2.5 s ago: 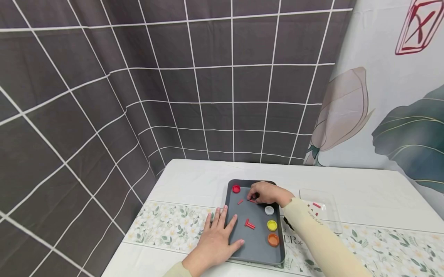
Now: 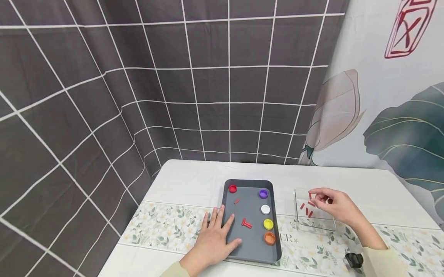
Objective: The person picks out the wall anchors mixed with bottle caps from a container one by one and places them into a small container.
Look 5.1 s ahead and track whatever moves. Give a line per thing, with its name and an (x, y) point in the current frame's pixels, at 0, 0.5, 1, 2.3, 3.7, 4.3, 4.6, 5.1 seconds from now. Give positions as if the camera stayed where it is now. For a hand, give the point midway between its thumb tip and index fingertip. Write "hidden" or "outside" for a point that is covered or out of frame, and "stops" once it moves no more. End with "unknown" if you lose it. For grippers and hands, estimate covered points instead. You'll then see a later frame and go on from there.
red wall anchor: (310, 196) (318, 199) (317, 214) stops
right hand: (315, 197) (324, 201) (320, 200) (254, 219) (252, 226) stops

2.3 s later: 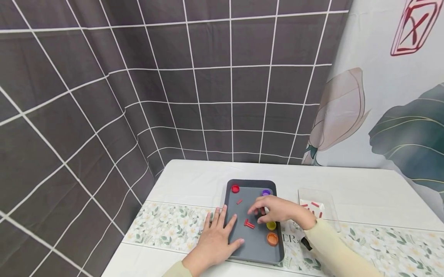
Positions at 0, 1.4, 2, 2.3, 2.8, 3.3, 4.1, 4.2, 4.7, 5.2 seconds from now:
red wall anchor: (250, 224) (251, 225) (251, 224) (252, 225) (252, 224) (254, 222) (255, 210) (260, 209) (285, 204) (311, 201)
right hand: (257, 219) (255, 227) (253, 227) (254, 228) (255, 228) (259, 227) (260, 215) (264, 213) (289, 207) (316, 204)

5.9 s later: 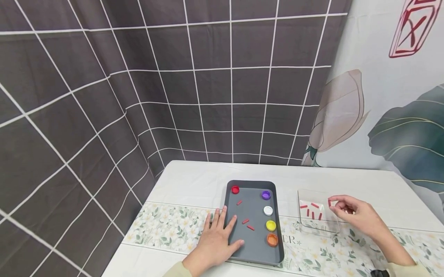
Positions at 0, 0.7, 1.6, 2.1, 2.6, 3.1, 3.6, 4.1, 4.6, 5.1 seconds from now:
red wall anchor: (330, 203) (321, 220) stops
red wall anchor: (250, 228) (250, 228) (250, 228) (250, 228) (250, 228) (251, 227) (251, 227) (251, 227) (252, 226) (259, 215)
right hand: (335, 204) (310, 204) (264, 220) (254, 229) (253, 231) (253, 230) (253, 230) (254, 230) (254, 230) (263, 218)

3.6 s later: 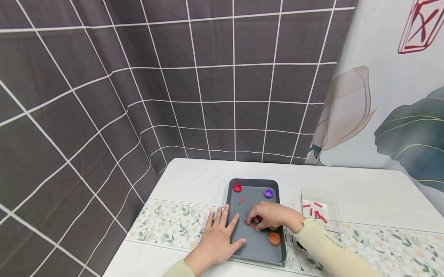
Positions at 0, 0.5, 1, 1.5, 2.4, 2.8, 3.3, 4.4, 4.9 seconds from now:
red wall anchor: (253, 226) (253, 226) (254, 225) (261, 215) (310, 203) (315, 202) hidden hidden hidden
right hand: (255, 229) (256, 229) (256, 229) (265, 218) (314, 205) (320, 204) (313, 203) (260, 216) (252, 221)

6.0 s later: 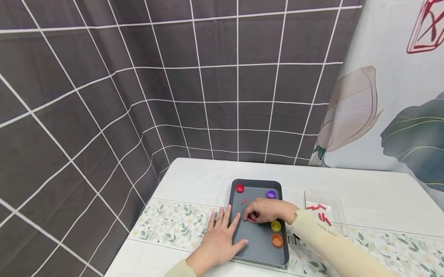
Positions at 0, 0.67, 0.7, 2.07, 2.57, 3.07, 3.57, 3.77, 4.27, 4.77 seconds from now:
red wall anchor: (250, 220) (250, 220) (250, 220) (256, 201) (282, 196) (319, 197) (340, 199) (334, 213) hidden hidden
right hand: (254, 223) (254, 223) (254, 223) (260, 205) (286, 199) (323, 199) (345, 201) (346, 200) (314, 191) (280, 192)

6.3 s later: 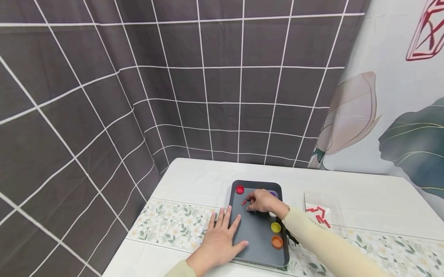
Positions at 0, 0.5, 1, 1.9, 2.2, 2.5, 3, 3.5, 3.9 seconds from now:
right hand: (250, 207) (251, 207) (248, 209) (242, 212) (242, 212) (242, 212) (243, 212) (241, 212) (247, 213)

